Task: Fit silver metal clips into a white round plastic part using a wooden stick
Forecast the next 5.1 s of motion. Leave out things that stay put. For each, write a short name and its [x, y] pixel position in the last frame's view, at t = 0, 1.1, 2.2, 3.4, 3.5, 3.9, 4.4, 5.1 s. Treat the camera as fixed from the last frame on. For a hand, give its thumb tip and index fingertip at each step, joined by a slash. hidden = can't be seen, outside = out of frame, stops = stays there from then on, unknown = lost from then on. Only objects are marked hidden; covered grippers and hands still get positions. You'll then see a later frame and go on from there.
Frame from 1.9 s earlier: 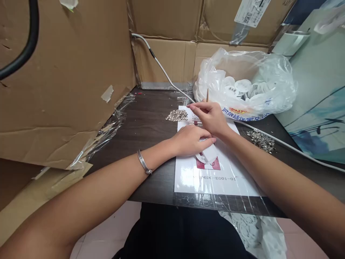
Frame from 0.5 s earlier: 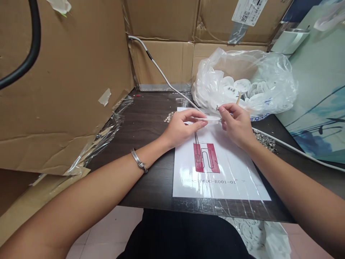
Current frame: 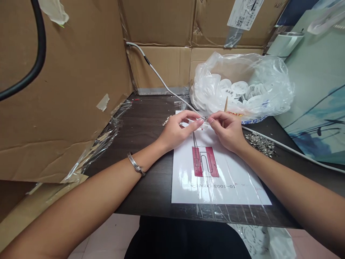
white round plastic part: [196, 123] [199, 130] [189, 122] [191, 129] [192, 129] [193, 130] [193, 130] [195, 128]
wooden stick: [226, 107] [216, 111] [216, 124] stops
silver metal clip: [206, 119] [201, 122] [203, 118] [200, 124] [199, 124] [199, 124] [199, 124] [204, 121]
left hand: [204, 123]/[201, 120] [200, 123]/[200, 130] [190, 118]/[190, 110] [192, 125]/[192, 123] [193, 125]/[194, 124] [196, 126]/[198, 123] [196, 124]/[197, 123] [198, 123]/[199, 122]
right hand: [207, 121]/[208, 124] [202, 123]/[202, 126] [204, 118]/[206, 121] [199, 125]/[203, 128] [199, 126]/[203, 128] [200, 125]/[204, 127] [199, 123]/[203, 126] [203, 120]/[207, 124]

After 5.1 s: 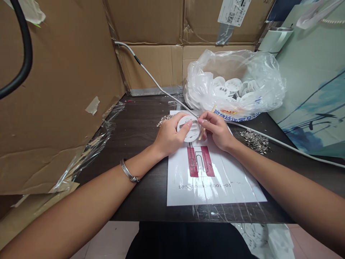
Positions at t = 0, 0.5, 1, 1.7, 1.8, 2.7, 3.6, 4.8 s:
white round plastic part: [189, 129] [189, 131] [188, 131] [189, 132] [189, 132] [189, 131] [191, 136] [188, 135]
wooden stick: [208, 124] [206, 126] [207, 124] [207, 125] [207, 126] [212, 123] [214, 116] [212, 118]
left hand: [191, 123]/[193, 122] [193, 124]/[195, 123] [193, 124]/[194, 123] [193, 125]/[194, 125] [193, 125]/[194, 126] [192, 124]/[186, 121] [193, 128]/[198, 126] [190, 121]/[190, 130]
right hand: [196, 120]/[200, 124] [196, 122]/[201, 128] [194, 125]/[201, 129] [195, 125]/[201, 130] [195, 126]/[202, 131] [204, 117]/[205, 112] [198, 114]/[207, 107] [194, 118]/[201, 112]

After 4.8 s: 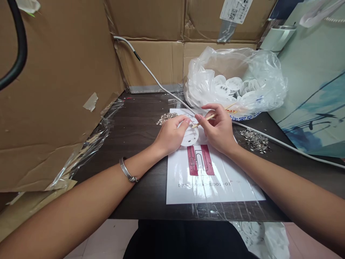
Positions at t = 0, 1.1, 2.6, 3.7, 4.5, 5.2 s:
white round plastic part: [188, 133] [185, 134] [185, 134] [185, 135] [185, 134] [189, 141]
wooden stick: [212, 116] [222, 115] [211, 118] [212, 118] [209, 118] [219, 128]
left hand: [190, 119]/[191, 129] [187, 124]/[180, 134] [186, 124]/[181, 135] [186, 123]/[184, 132] [184, 124]/[184, 133] [195, 131]/[191, 141]
right hand: [195, 116]/[201, 110] [217, 102]/[199, 121] [186, 124]/[194, 131] [189, 121]/[195, 129] [187, 121]/[193, 129] [203, 110]/[197, 122]

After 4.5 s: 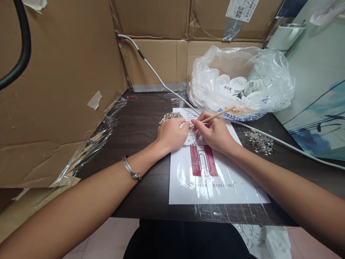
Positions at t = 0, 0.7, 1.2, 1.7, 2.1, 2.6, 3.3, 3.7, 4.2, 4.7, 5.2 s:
white round plastic part: [188, 134] [193, 141] [193, 142] [192, 142] [191, 138] [188, 134] stops
wooden stick: [213, 117] [224, 128] [255, 113] [246, 115] [223, 127] [211, 130] [205, 132] [207, 129] [203, 132] [201, 133] [202, 127]
silver metal clip: hidden hidden hidden hidden [203, 131] [195, 131] [192, 133] [193, 131] [193, 132] [191, 130] [189, 128]
left hand: [188, 123]/[187, 133] [199, 131]/[194, 140] [199, 130]/[196, 140] [199, 131]/[195, 140] [196, 129]/[194, 135] [190, 123]/[188, 129] [191, 123]/[189, 132] [190, 122]/[188, 131] [190, 123]/[188, 132] [191, 123]/[188, 132] [196, 129]/[191, 128]
right hand: [191, 121]/[196, 129] [207, 109]/[201, 122] [250, 129]/[251, 129] [250, 129]/[247, 133] [207, 130]/[206, 131] [200, 130]/[198, 131] [195, 133]/[193, 136] [197, 134]/[196, 130] [196, 136]/[199, 138] [197, 137]/[201, 139] [196, 135]/[203, 136]

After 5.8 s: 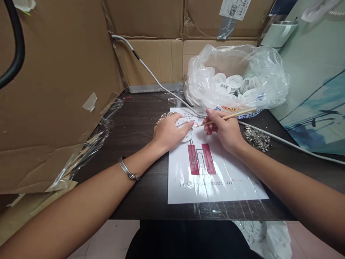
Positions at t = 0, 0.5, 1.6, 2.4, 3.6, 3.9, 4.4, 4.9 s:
wooden stick: [226, 117] [220, 118] [219, 122] [218, 123] [219, 122] [219, 122] [219, 127] [220, 123]
left hand: [192, 122]/[185, 126] [194, 131]/[187, 127] [194, 131]/[188, 128] [194, 130]/[188, 128] [191, 129]/[189, 129] [190, 129]/[188, 129] [190, 128]/[188, 129] [192, 129]/[193, 127]
right hand: [205, 108]/[205, 123] [197, 119]/[204, 126] [194, 124]/[201, 129] [192, 125]/[201, 130] [194, 124]/[202, 132] [194, 125]/[203, 133] [193, 129]/[201, 134] [195, 129]/[203, 133]

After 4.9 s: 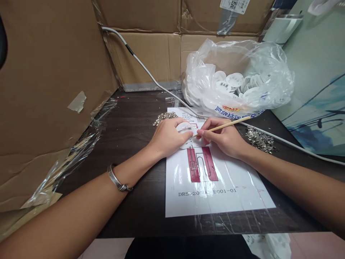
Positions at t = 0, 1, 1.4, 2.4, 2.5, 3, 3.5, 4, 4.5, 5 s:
white round plastic part: [184, 135] [185, 133] [185, 133] [184, 133] [184, 133] [184, 133] [185, 134] [186, 134] [185, 134] [186, 123]
wooden stick: [223, 126] [224, 127] [223, 126] [220, 125] [220, 125] [220, 125] [224, 124] [223, 125] [221, 125] [224, 133]
silver metal clip: [184, 129] [185, 128] [185, 128] [184, 127] [184, 127] [184, 127] [185, 129] [186, 129] [185, 129] [189, 119]
left hand: [191, 132]/[192, 130] [191, 129]/[190, 131] [191, 130]/[191, 131] [191, 129]/[193, 131] [191, 129]/[192, 131] [191, 129]/[192, 131] [189, 130]/[193, 134] [190, 131]/[193, 131] [189, 132]/[192, 132] [188, 117]/[190, 118]
right hand: [195, 133]/[204, 136] [195, 130]/[203, 135] [194, 131]/[203, 134] [194, 131]/[201, 135] [194, 131]/[200, 136] [194, 131]/[200, 135] [195, 127]/[204, 132] [194, 129]/[202, 134] [192, 129]/[199, 134] [201, 120]/[200, 121]

